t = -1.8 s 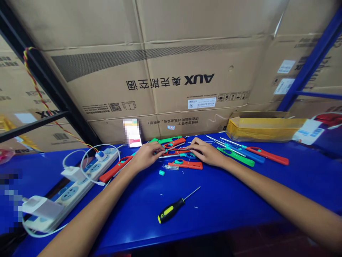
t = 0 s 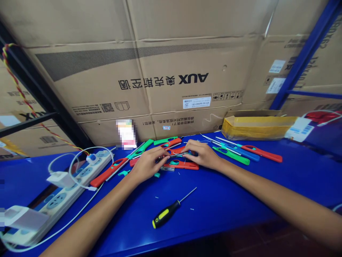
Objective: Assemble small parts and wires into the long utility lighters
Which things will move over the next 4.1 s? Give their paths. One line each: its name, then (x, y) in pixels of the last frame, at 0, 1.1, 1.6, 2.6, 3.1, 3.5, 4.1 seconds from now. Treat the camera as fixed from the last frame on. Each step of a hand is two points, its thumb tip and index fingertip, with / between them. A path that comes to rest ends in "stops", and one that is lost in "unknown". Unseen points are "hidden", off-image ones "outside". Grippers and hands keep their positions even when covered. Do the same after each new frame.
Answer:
left hand: (168, 157)/(170, 158) (172, 160)/(173, 162) (169, 158)/(170, 157) (166, 154)/(169, 154) (165, 154)/(166, 151) (160, 152)/(161, 150) (162, 155)/(165, 157)
right hand: (184, 155)/(181, 154) (181, 160)/(180, 160) (183, 157)/(182, 157) (185, 153)/(184, 153) (186, 152)/(185, 152) (187, 150)/(187, 151) (187, 149)/(187, 150)

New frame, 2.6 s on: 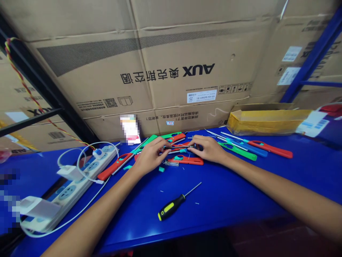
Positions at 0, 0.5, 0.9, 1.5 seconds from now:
left hand: (169, 149)/(172, 149) (169, 149)/(170, 146) (163, 147)/(165, 145) (166, 150)/(169, 152)

